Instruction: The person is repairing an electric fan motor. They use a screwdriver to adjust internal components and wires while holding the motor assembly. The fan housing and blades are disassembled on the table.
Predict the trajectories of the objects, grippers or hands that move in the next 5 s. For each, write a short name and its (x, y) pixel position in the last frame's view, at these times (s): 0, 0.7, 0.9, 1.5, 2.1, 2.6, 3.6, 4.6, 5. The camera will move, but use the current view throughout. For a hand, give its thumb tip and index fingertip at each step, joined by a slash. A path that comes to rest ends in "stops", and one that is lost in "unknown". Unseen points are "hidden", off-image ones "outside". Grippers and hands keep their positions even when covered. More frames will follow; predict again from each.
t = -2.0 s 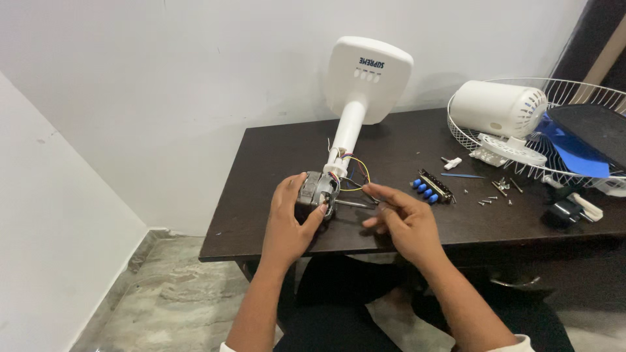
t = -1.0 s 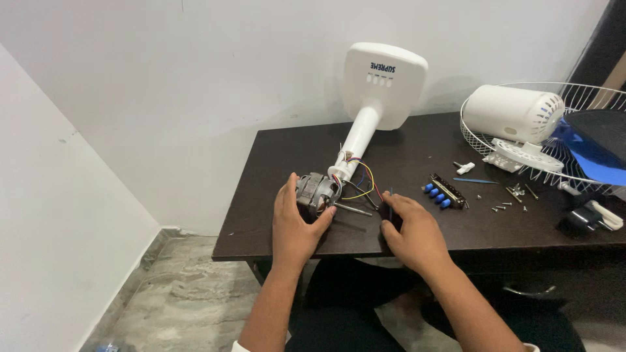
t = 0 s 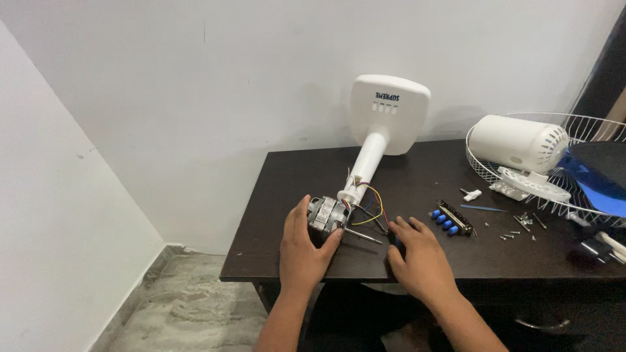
grey metal fan motor: (328, 215) (324, 217) (325, 219) (322, 216) (318, 213) stops
long metal screw: (521, 224) hidden hidden hidden hidden hidden hidden (331, 209) (330, 211)
left hand: (340, 232)/(306, 196) (333, 228)/(300, 195) (332, 230)/(299, 195) (326, 229)/(308, 200) (316, 226)/(304, 204) (314, 226)/(306, 205) (323, 223)/(306, 202) (326, 215)/(299, 193) (324, 215)/(301, 195)
right hand: (393, 249)/(393, 223) (494, 228)/(492, 218) (524, 231)/(525, 219) (497, 234)/(509, 216) (543, 222)/(547, 212) (523, 223)/(526, 218) (497, 204)/(490, 192) (337, 209)/(334, 204) (338, 213)/(335, 208)

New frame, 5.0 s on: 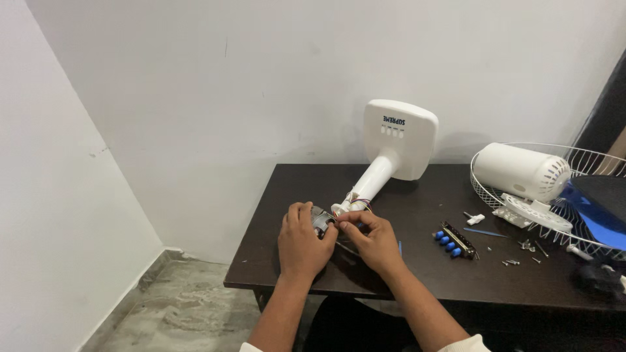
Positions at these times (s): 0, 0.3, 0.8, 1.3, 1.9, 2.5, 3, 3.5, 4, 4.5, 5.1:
grey metal fan motor: (321, 223) (322, 224) (321, 223) (322, 230) (321, 240) (316, 247) (320, 245) (323, 242) (322, 238) (322, 253) (324, 253)
white fan base with neck: (392, 154) (393, 154) (391, 153) (390, 153) (382, 155) (382, 155) (377, 154) (365, 150) (368, 146) (359, 151) (361, 152)
left hand: (329, 226)/(308, 205) (330, 225)/(308, 206) (331, 225)/(308, 206) (314, 218)/(310, 210) (313, 219)/(318, 212) (316, 220)/(325, 223) (317, 220)/(327, 223) (318, 217)/(325, 219) (320, 218)/(316, 211) (322, 225)/(329, 230) (327, 226)/(337, 227)
right hand: (343, 225)/(340, 220) (344, 224)/(340, 219) (342, 223)/(342, 219) (347, 222)/(346, 221) (347, 221)/(344, 226) (346, 223)/(343, 227) (339, 226)/(344, 226) (340, 219)/(345, 224) (344, 220)/(349, 215) (349, 227)/(350, 228) (349, 227)/(350, 240)

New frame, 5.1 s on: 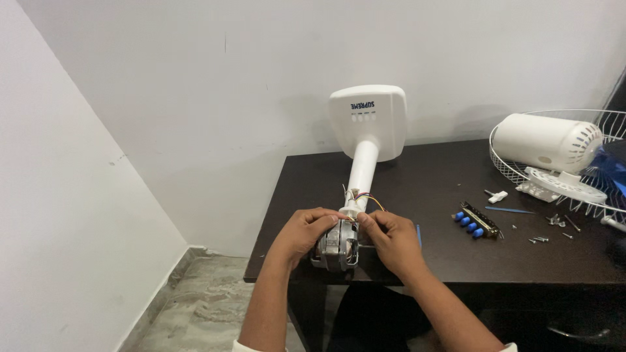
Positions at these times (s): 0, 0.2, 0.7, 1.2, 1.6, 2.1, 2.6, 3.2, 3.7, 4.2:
left hand: (337, 218)/(348, 219) (335, 221)/(344, 221) (337, 217)/(344, 218) (354, 228)/(351, 223) (349, 219)/(347, 218) (343, 214)/(343, 217) (329, 212)/(344, 213) (331, 214)/(344, 216) stops
right hand: (360, 218)/(362, 230) (360, 221)/(362, 226) (357, 212)/(367, 235) (355, 211)/(367, 242) (362, 224)/(361, 216) (362, 222)/(362, 219) (363, 218)/(362, 228) (362, 214)/(362, 233) (362, 216)/(362, 223) (360, 221)/(363, 218)

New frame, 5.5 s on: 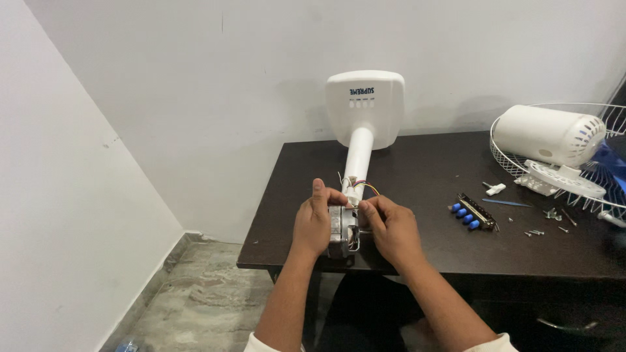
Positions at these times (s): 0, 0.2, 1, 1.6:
left hand: (315, 181)/(346, 207) (316, 182)/(347, 207) (331, 219)/(327, 204) (346, 256)/(334, 204)

